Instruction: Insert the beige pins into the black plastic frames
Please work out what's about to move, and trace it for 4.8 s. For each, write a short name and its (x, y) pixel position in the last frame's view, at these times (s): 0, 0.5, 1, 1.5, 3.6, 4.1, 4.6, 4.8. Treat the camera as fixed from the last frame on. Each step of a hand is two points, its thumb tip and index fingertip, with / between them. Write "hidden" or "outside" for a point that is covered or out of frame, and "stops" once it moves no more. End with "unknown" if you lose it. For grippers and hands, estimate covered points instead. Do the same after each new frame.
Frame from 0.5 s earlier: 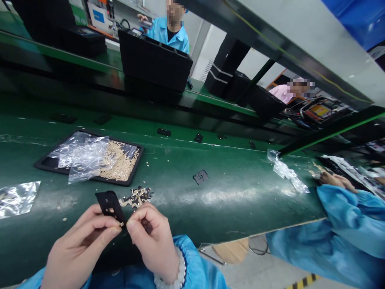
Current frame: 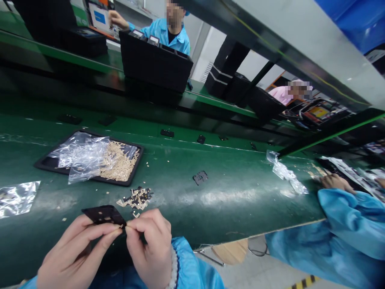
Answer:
black plastic frame: (105, 215) (116, 205) (126, 217) (126, 221) (180, 124) stops
black plastic frame: (167, 132) (167, 132) (167, 132) (167, 132) (167, 132) (192, 130) (174, 168) (174, 168)
right hand: (132, 225)/(128, 230) (135, 226)/(119, 224) (131, 217)/(133, 216) (121, 230)/(137, 229) (169, 138)/(170, 138) (185, 134)/(187, 131) (156, 181)/(155, 181) (140, 191)/(143, 193)

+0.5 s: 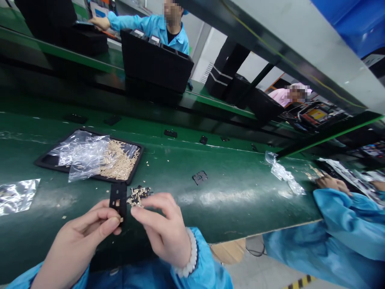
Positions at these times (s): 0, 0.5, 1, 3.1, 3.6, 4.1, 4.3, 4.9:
black plastic frame: (119, 202) (129, 214) (128, 218) (181, 124) stops
black plastic frame: (170, 133) (170, 133) (170, 133) (170, 133) (192, 130) (174, 168) stops
left hand: (120, 217)/(116, 225) (130, 208)/(127, 210) (123, 211)/(123, 219) unknown
right hand: (136, 223)/(120, 222) (131, 215)/(134, 214) (122, 228)/(137, 228) (169, 138)/(170, 137) (185, 134)/(187, 131) (156, 180)/(155, 180) (140, 190)/(143, 192) (142, 200)/(143, 210)

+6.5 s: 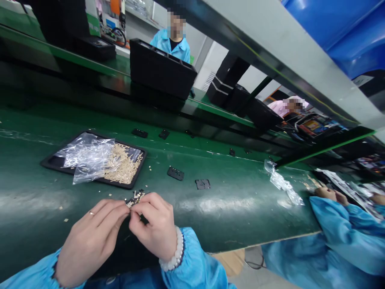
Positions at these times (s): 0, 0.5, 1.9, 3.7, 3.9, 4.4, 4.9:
black plastic frame: (140, 132) (140, 132) (140, 132) (166, 137) (166, 137) (123, 189) (125, 206)
small gold and black flex strip: (130, 209) (116, 202) (117, 196) (124, 189) (129, 189) (133, 192) (139, 210)
left hand: (121, 214)/(130, 213) (113, 199)/(114, 201) (110, 195)/(115, 198) (118, 188)/(119, 189) (125, 187)/(125, 190) (134, 189)/(132, 190) (128, 204)/(130, 193)
right hand: (135, 209)/(128, 214) (118, 194)/(114, 199) (120, 193)/(115, 199) (165, 140)/(167, 136) (164, 137)/(166, 134) (136, 191)/(132, 192) (138, 208)/(142, 214)

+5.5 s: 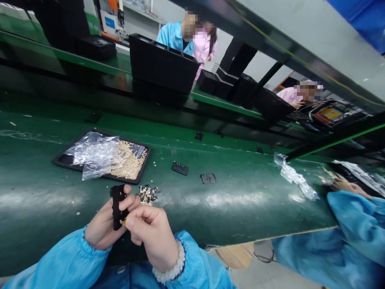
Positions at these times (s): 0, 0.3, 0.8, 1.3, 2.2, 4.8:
black plastic frame: (118, 206) (118, 206) (119, 207) (119, 203) (125, 202) hidden
left hand: (130, 198)/(124, 193) (130, 197)/(124, 193) (130, 195)/(121, 195) (123, 192)/(120, 197) (126, 214)/(125, 226) unknown
right hand: (120, 219)/(127, 226) (117, 221)/(123, 230) (123, 223)/(129, 230) (124, 219)/(130, 226) (128, 218)/(134, 225) (125, 236)/(117, 238)

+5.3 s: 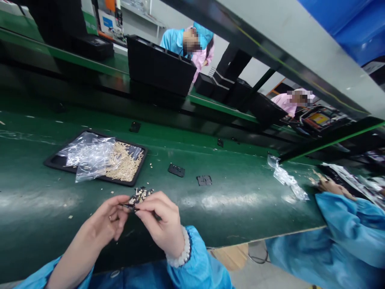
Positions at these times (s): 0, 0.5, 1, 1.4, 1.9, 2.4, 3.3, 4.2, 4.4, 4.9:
black plastic frame: (128, 207) (126, 215) (130, 220) (130, 193) (182, 152) (209, 131) stops
small gold and black flex strip: hidden hidden hidden hidden hidden hidden (152, 196) (144, 194) (142, 196) (145, 201)
left hand: (125, 210)/(128, 201) (128, 211)/(128, 222) (123, 219)/(124, 229) (120, 216)/(139, 205) (127, 203)/(133, 194) (143, 202)/(143, 196) (141, 195)/(148, 193) (145, 195)/(141, 192) (144, 193)/(141, 192) (143, 198)/(143, 196)
right hand: (133, 213)/(127, 213) (123, 228)/(137, 226) (125, 242)/(139, 232) (138, 204)/(142, 203) (168, 160)/(168, 162) (147, 200)/(146, 197) (156, 190)/(151, 197) (139, 199)/(142, 205) (137, 201)/(140, 206) (141, 202)/(143, 211)

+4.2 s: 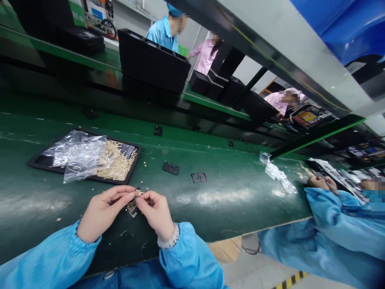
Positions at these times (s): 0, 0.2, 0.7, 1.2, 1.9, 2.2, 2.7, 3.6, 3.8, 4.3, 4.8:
small gold and black flex strip: (138, 193) (136, 195) (138, 200) (137, 203) (127, 202) (119, 199) (101, 186) (103, 194) (107, 193) (104, 194) (108, 189)
left hand: (138, 194)/(134, 191) (137, 192)/(134, 191) (137, 197)/(137, 195) (136, 203)/(136, 204) (123, 207)/(128, 204) (113, 199)/(119, 200) (99, 184)/(98, 194) (97, 196)/(105, 197) (100, 196)/(108, 197) (97, 195)/(104, 197) (104, 189)/(107, 190)
right hand: (132, 198)/(136, 204) (129, 201)/(134, 205) (134, 201)/(136, 210) (134, 207)/(137, 210) (132, 202)/(126, 204) (128, 193)/(121, 200) (124, 167)/(114, 166) (107, 194)/(99, 198) (112, 194)/(103, 199) (107, 194)/(99, 197) (123, 171)/(124, 176)

